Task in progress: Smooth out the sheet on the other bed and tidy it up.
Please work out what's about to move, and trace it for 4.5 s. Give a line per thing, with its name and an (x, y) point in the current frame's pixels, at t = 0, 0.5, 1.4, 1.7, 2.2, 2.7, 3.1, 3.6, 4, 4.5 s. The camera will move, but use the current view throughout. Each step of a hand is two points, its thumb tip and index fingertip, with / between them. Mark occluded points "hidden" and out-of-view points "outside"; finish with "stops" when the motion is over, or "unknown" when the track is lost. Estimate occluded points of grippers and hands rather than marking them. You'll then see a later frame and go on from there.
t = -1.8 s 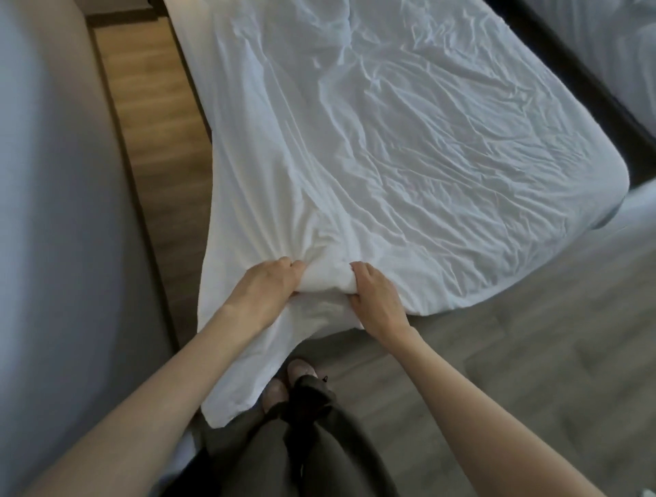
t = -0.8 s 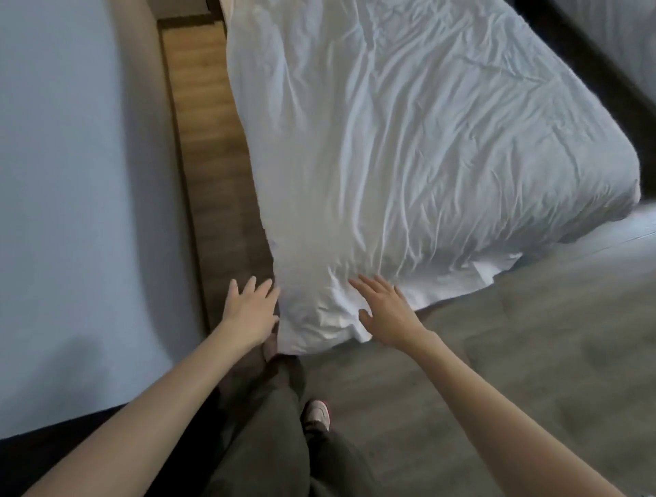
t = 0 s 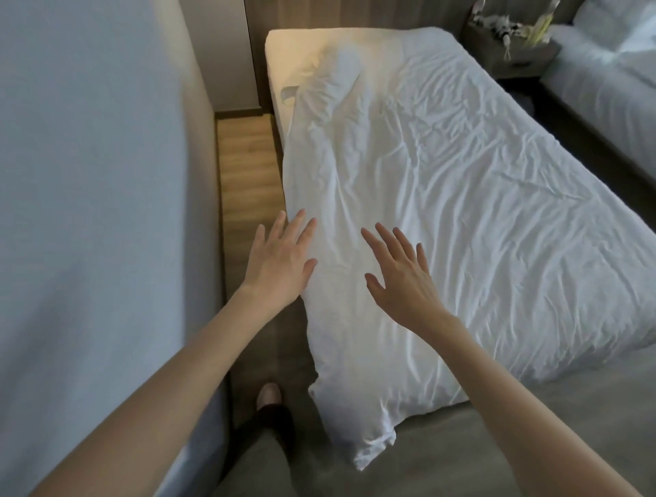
white duvet: (441, 190) (441, 190) (441, 190) (441, 190) (441, 190) (367, 47) outside outside (369, 52) (364, 41)
left hand: (317, 253)/(312, 212) (290, 106)/(290, 72) (275, 32)/(275, 14) (283, 29)/(285, 17) (299, 65)/(301, 53) (300, 68)/(306, 59) outside outside (293, 37)/(297, 45) (312, 39)/(312, 46)
right hand: (367, 270)/(367, 225) (335, 116)/(344, 81) (303, 26)/(310, 7) (310, 22)/(319, 7) (322, 48)/(333, 37) (329, 59)/(339, 40) (298, 16)/outside outside (320, 47)/(318, 47) (317, 48)/(317, 48)

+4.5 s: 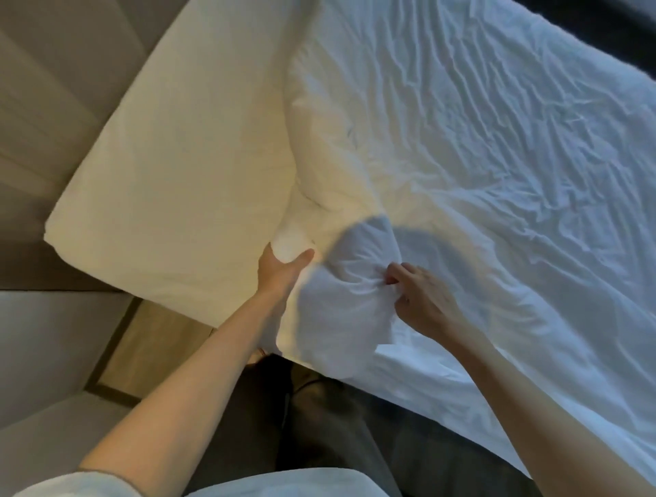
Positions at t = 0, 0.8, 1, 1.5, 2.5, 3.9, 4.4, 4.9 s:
white duvet: (492, 200) (293, 143) (290, 153) (393, 187) (483, 273) (395, 140) (395, 140) (330, 60)
left hand: (315, 249)/(292, 240) outside outside (153, 218)/(173, 190) (362, 324)/(380, 303) (190, 77)/(195, 54) (221, 55)/(206, 47) (242, 42)/(217, 50)
right hand: (409, 294)/(387, 282) (71, 234)/(49, 232) (77, 274)/(64, 268) (243, 316)/(260, 285) (402, 396)/(400, 394) (306, 162)/(316, 124) (292, 133)/(308, 105) (290, 133)/(305, 114)

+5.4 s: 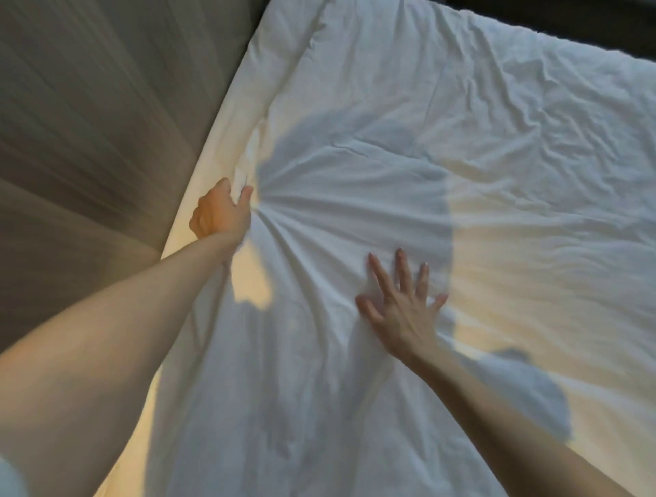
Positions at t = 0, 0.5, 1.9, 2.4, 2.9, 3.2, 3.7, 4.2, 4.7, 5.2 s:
white duvet: (430, 231) (403, 405) (403, 405) (403, 405) (454, 430) (587, 491) outside outside outside outside
left hand: (244, 185)/(230, 204) (405, 278)/(412, 250) outside/(190, 495) outside outside unknown
right hand: (360, 294)/(374, 252) (456, 306)/(460, 271) outside outside outside outside outside outside outside outside

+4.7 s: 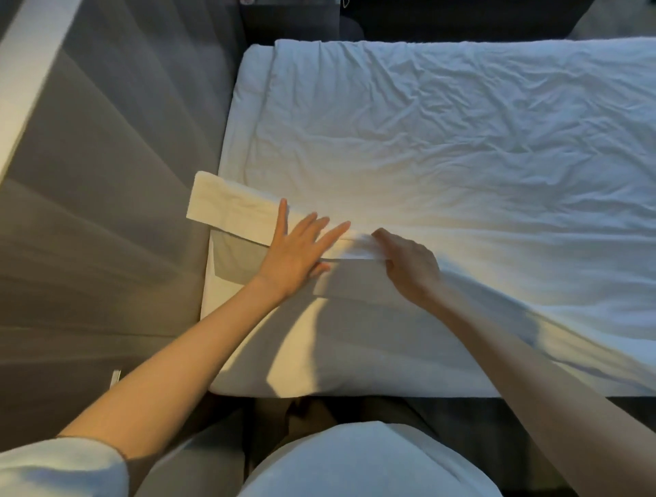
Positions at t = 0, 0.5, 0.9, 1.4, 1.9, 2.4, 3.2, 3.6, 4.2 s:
white duvet: (461, 179) (478, 167) (477, 157) (447, 113) (396, 140) (370, 148) (371, 146) (483, 161) (483, 161)
left hand: (318, 272)/(336, 227) (315, 208)/(328, 200) (300, 181)/(311, 176) (269, 94)/(269, 96) (308, 127)/(308, 107) (276, 166)/(250, 153) (250, 149)/(242, 148) (318, 173)/(316, 162) (321, 211)/(311, 195)
right hand: (395, 255)/(375, 239) (446, 266)/(444, 258) (464, 217)/(455, 215) (435, 81)/(427, 81) (393, 141)/(403, 126) (361, 146)/(366, 113) (367, 133)/(363, 115) (336, 173)/(337, 154) (335, 213)/(345, 190)

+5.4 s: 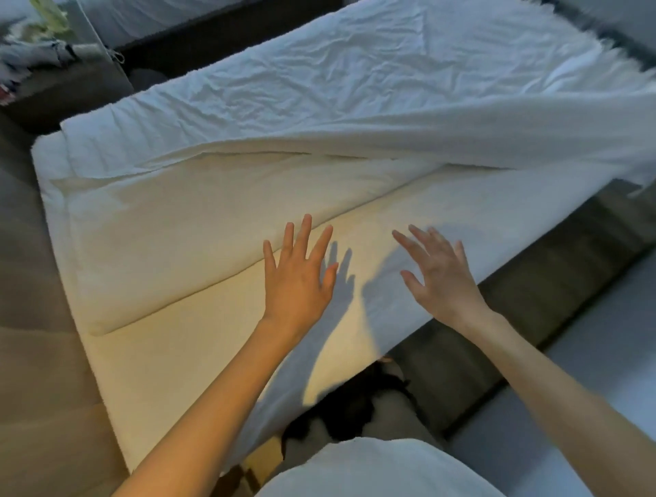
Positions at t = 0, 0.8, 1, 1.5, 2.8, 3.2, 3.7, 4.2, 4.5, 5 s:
white duvet: (338, 133) (338, 133) (338, 133) (338, 133) (603, 88) (652, 17) outside outside outside outside
left hand: (333, 261)/(325, 228) outside outside outside (643, 137)/(635, 132) outside outside outside outside outside
right hand: (401, 268)/(396, 228) outside outside outside outside outside outside outside outside outside

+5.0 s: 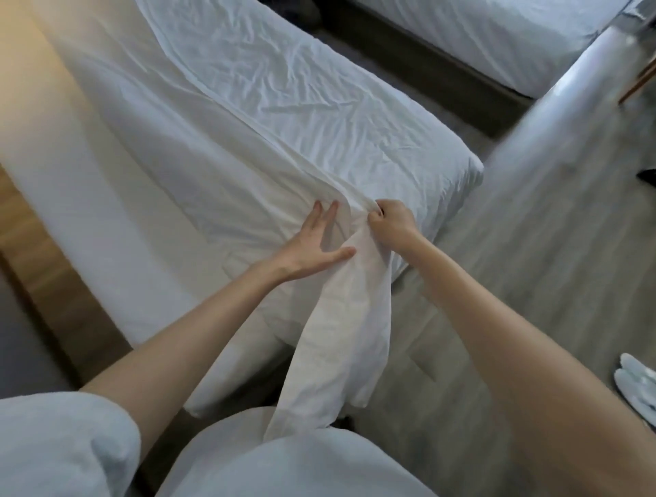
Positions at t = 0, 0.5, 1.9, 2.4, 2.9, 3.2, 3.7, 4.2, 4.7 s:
white duvet: (272, 138) (363, 125) (349, 145) (325, 146) (329, 156) (322, 161) (325, 171) stops
left hand: (356, 248)/(333, 198) (440, 211)/(388, 187) (334, 266)/(317, 271) (307, 249)/(287, 271) (281, 255)/(284, 264) (264, 279)/(266, 285) (304, 294)/(306, 305) (326, 299)/(304, 278) (343, 300)/(332, 276)
right hand: (377, 216)/(377, 224) (421, 164)/(429, 171) (420, 187)/(417, 171) (386, 190)/(394, 170) (377, 189)/(385, 186) (387, 181)/(392, 174) (394, 209)/(405, 209) (387, 233)/(369, 212) (407, 245)/(383, 228)

